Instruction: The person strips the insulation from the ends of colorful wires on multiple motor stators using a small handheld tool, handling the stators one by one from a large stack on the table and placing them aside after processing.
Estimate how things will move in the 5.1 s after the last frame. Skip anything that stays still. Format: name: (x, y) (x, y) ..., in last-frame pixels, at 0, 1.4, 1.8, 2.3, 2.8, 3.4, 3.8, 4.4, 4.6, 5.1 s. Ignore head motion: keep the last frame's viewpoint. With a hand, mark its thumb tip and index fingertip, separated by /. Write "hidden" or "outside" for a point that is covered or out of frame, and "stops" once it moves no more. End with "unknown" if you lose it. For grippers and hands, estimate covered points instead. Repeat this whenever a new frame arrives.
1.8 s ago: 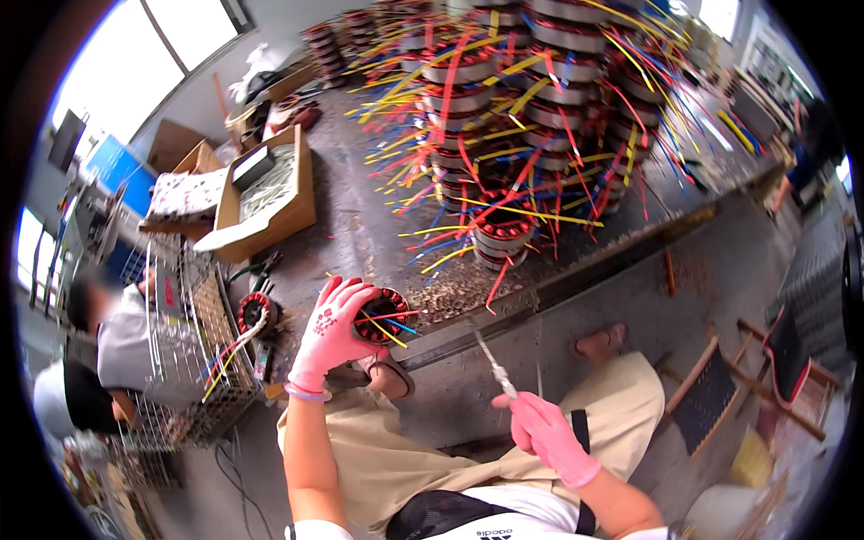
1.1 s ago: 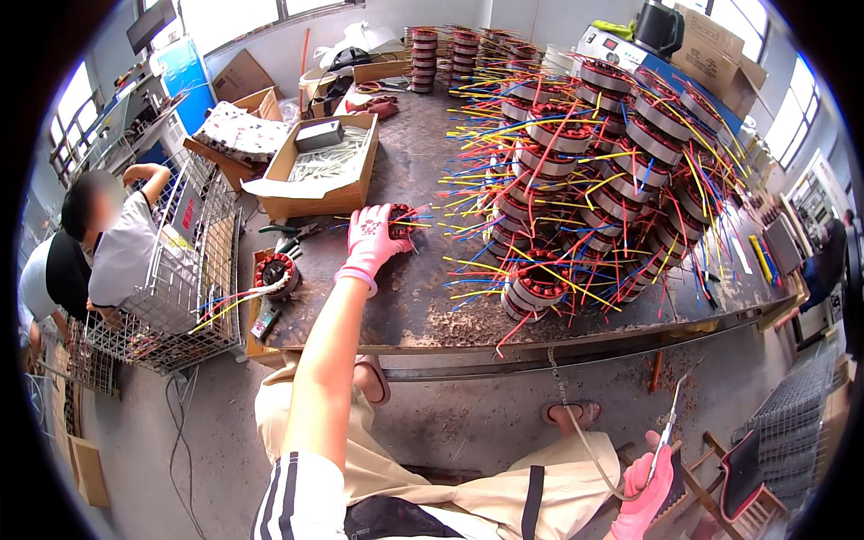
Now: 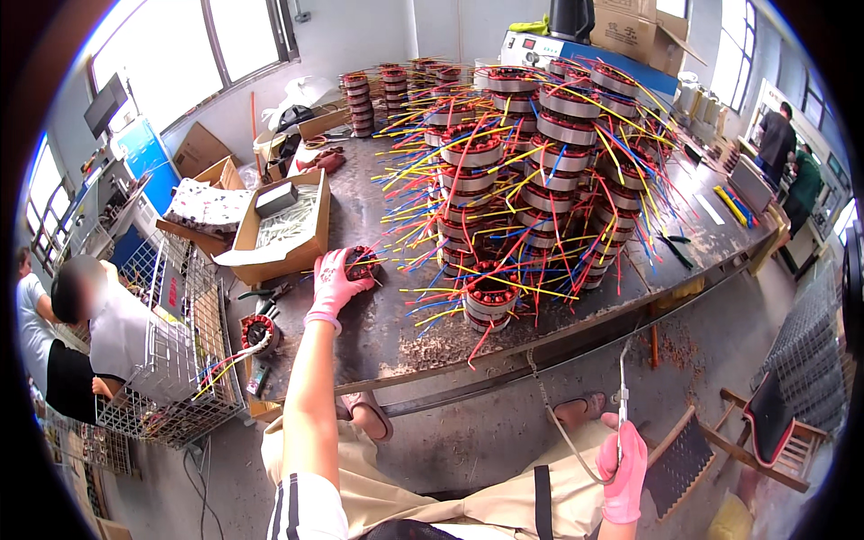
small handheld gas torch with hose: (622, 405) (549, 420) (537, 420) (517, 424) (467, 433) (442, 435) stops
left hand: (370, 285)/(350, 250) (332, 342)/(346, 335) (394, 364)/(357, 307) (383, 410)/(407, 374) (372, 389)/(362, 328) (370, 386)/(368, 326) stops
right hand: (630, 422)/(604, 420) (560, 437)/(534, 442) (548, 435)/(522, 440) (526, 441)/(505, 444) (477, 452)/(463, 455) (452, 452)/(440, 457) stops

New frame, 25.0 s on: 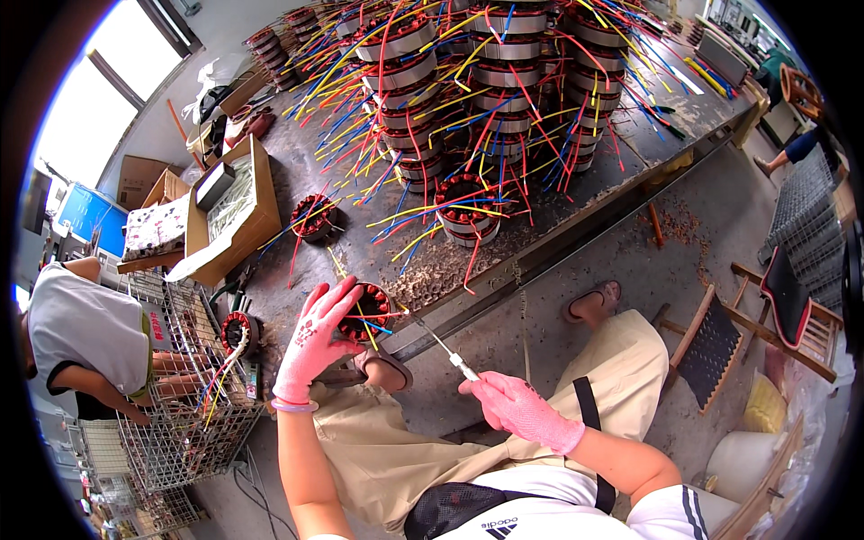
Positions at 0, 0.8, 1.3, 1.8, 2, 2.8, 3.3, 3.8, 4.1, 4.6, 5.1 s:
motor stator with colored wires: (360, 312) (363, 316) (364, 325) (385, 383) (390, 380) (349, 323) (345, 313) (341, 317) (344, 305) (304, 205) (305, 206)
small handheld gas torch with hose: (463, 364) (470, 362) (543, 344) (615, 324) (622, 324) (573, 329) (533, 344) (585, 324) (645, 323) (663, 305) (664, 298)
left hand: (356, 350)/(360, 287) (363, 352)/(360, 284) (380, 367)/(353, 289) (409, 457)/(374, 315) (414, 467)/(379, 311) (368, 371)/(332, 287) (359, 350)/(335, 283) (361, 354)/(348, 282) (364, 334)/(336, 264) (326, 227)/(286, 183) (324, 227)/(290, 181)

